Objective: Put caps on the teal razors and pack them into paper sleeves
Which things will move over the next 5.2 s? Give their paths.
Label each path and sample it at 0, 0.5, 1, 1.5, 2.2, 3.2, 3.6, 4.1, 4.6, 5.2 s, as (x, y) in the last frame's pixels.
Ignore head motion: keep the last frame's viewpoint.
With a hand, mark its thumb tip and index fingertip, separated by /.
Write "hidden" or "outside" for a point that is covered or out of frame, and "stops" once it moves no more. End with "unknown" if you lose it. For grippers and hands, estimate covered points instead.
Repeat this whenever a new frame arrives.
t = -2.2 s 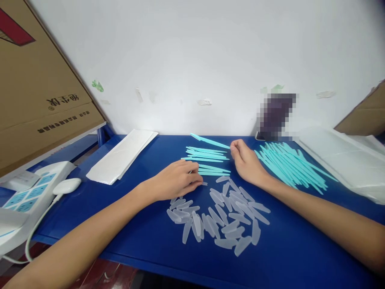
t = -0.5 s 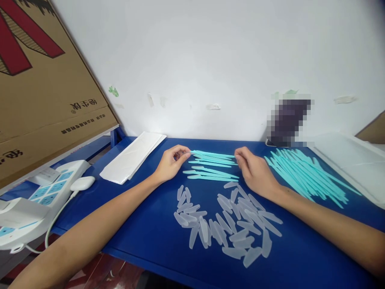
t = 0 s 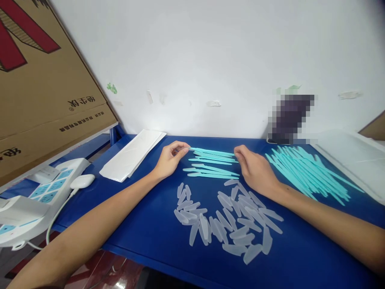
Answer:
teal razor: (213, 152) (212, 164) hidden hidden hidden hidden hidden hidden hidden hidden
teal razor: hidden hidden hidden hidden (214, 155) (220, 150) (220, 148) (220, 147) (220, 148) (213, 155)
translucent razor cap: (232, 182) (232, 182) (232, 182) (219, 186) (197, 148) (192, 148) (196, 150) stops
left hand: (189, 149)/(190, 149) (194, 154)/(194, 158) (212, 191)/(227, 186) (218, 189)/(216, 188) (194, 151)/(194, 155) (191, 149)/(190, 148) (192, 150)/(194, 150) stops
right hand: (238, 154)/(237, 159) (230, 161)/(231, 166) (231, 161)/(227, 165) (229, 162)/(227, 166) (233, 158)/(234, 164) (238, 147)/(241, 147) (240, 146)/(241, 146) (240, 146)/(241, 145) (241, 146)/(242, 144) (227, 159)/(226, 158)

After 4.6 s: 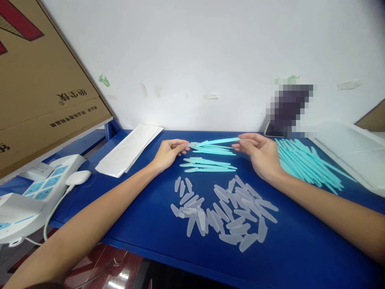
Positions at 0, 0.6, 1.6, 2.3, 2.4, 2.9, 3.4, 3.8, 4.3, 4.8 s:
teal razor: (217, 141) (209, 148) (207, 154) (207, 154) (207, 154) hidden hidden hidden hidden hidden
teal razor: hidden hidden (211, 142) (217, 132) (222, 127) (213, 135) (212, 145) (215, 142) (218, 137) (215, 140)
translucent razor cap: hidden hidden (221, 192) (215, 185) (215, 183) (186, 143) (187, 140) (192, 149) (192, 149) (179, 144)
left hand: (188, 144)/(190, 144) (188, 146)/(190, 146) (219, 197)/(224, 190) (210, 184)/(208, 183) (209, 183)/(208, 183) (184, 144)/(181, 144) (185, 143)/(180, 141) (187, 145)/(184, 143) (187, 150)/(183, 152) (178, 146)/(170, 145)
right hand: (238, 139)/(239, 137) (224, 152)/(223, 151) (229, 147)/(230, 151) (235, 142)/(235, 147) (236, 141)/(236, 147) (233, 144)/(234, 151) (233, 144)/(237, 152) (238, 138)/(243, 152) (238, 137)/(241, 154) (235, 140)/(238, 153)

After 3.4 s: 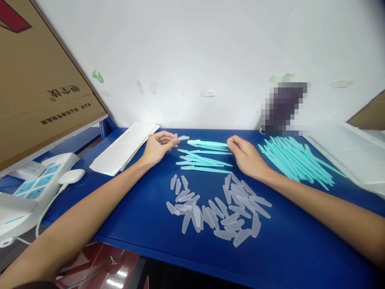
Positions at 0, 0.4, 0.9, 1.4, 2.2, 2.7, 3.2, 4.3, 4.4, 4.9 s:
teal razor: (208, 143) (211, 140) (214, 135) (211, 137) (209, 141) (209, 142) (210, 142) (206, 153) (206, 153) (207, 144)
translucent razor cap: (183, 138) (188, 147) (188, 147) (175, 142) (179, 142) (184, 142) (185, 142) (184, 149) (184, 148) (178, 140)
left hand: (181, 140)/(176, 139) (183, 143)/(180, 141) (183, 148)/(179, 150) (174, 144)/(166, 143) (177, 142)/(166, 145) (182, 144)/(165, 149) (184, 145)/(166, 151) (178, 144)/(179, 150) (181, 145)/(180, 148) (178, 140)/(173, 151)
right hand: (229, 141)/(232, 150) (234, 135)/(239, 149) (233, 134)/(237, 152) (230, 138)/(233, 151) (230, 139)/(233, 152) (228, 138)/(234, 155) (230, 137)/(235, 154) (221, 154)/(224, 157) (223, 152)/(224, 156) (228, 145)/(229, 150)

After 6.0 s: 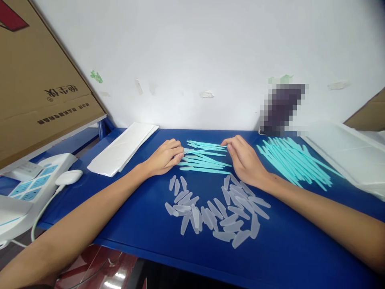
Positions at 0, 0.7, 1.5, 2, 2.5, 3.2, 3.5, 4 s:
teal razor: hidden hidden hidden (205, 145) (206, 145) (209, 132) (205, 140) (206, 141)
translucent razor cap: hidden hidden hidden hidden (189, 183) (195, 182) (181, 140) (181, 141)
left hand: (183, 153)/(176, 161) (184, 154)/(179, 161) (188, 158)/(184, 159) (188, 180)/(189, 179) (195, 178)/(193, 179) (193, 181)/(192, 182) (179, 144)/(177, 142) (178, 143)/(179, 141)
right hand: (230, 146)/(222, 148) (230, 146)/(221, 147) (220, 154)/(218, 157) (222, 150)/(220, 150) (223, 149)/(224, 153) (227, 143)/(228, 148) stops

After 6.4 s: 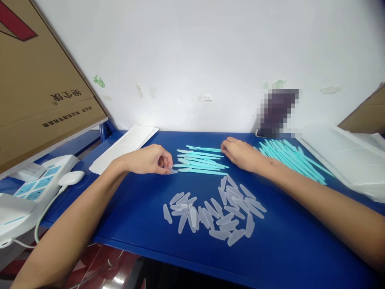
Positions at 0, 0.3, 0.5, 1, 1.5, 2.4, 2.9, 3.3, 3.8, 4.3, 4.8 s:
teal razor: (205, 149) (205, 149) (208, 147) (210, 145) (204, 142) (204, 144) (205, 140) (203, 146) (202, 144) (201, 147) (201, 154)
teal razor: hidden hidden (211, 144) (210, 143) (208, 137) (206, 135) (208, 131) (202, 138) hidden hidden hidden
translucent razor cap: (172, 171) (176, 155) (177, 145) (179, 144) (179, 142) (181, 146) (181, 144) (185, 149) (184, 145) (184, 148) (184, 153)
left hand: (172, 175)/(170, 175) (174, 158)/(175, 157) (175, 146)/(177, 146) (178, 144)/(179, 143) (179, 143)/(177, 142) (179, 144)/(179, 144) (179, 144)/(179, 144) (184, 147)/(183, 146) (184, 148)/(184, 150) (186, 150)/(188, 150) (190, 157)/(192, 150)
right hand: (224, 151)/(224, 153) (225, 152)/(225, 153) (226, 154)/(228, 156) (226, 151)/(228, 153) (227, 143)/(230, 146) (227, 140)/(229, 142) (229, 137)/(230, 139) (222, 143)/(224, 145) (222, 145)/(222, 148) (221, 147)/(220, 149) (216, 154)/(216, 156)

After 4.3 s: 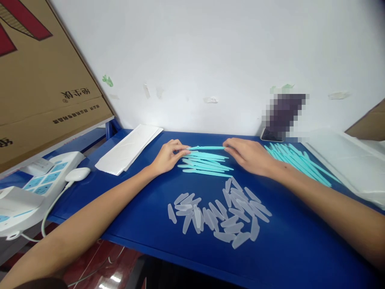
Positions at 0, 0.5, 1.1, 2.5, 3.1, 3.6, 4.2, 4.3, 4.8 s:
bunch of capped teal razors: (206, 164) (206, 164) (206, 164) (197, 160) (199, 145) (192, 157) hidden hidden hidden
white paper sleeve: (129, 149) (129, 149) (129, 149) (135, 148) (126, 101) (151, 135) (183, 128) (192, 127) (202, 118)
left hand: (191, 151)/(192, 150) (194, 158)/(196, 151) (201, 174)/(203, 172) (151, 146)/(137, 131) (155, 117)/(128, 89) (158, 126)/(163, 128) (176, 129)/(195, 135) (185, 135)/(205, 142) (191, 148)/(213, 153)
right hand: (226, 148)/(225, 151) (221, 155)/(220, 158) (236, 145)/(243, 148) (204, 169)/(205, 160) (207, 154)/(206, 150) (200, 161)/(204, 162) (205, 129)/(201, 127) (209, 122)/(210, 120) (211, 98)/(212, 103)

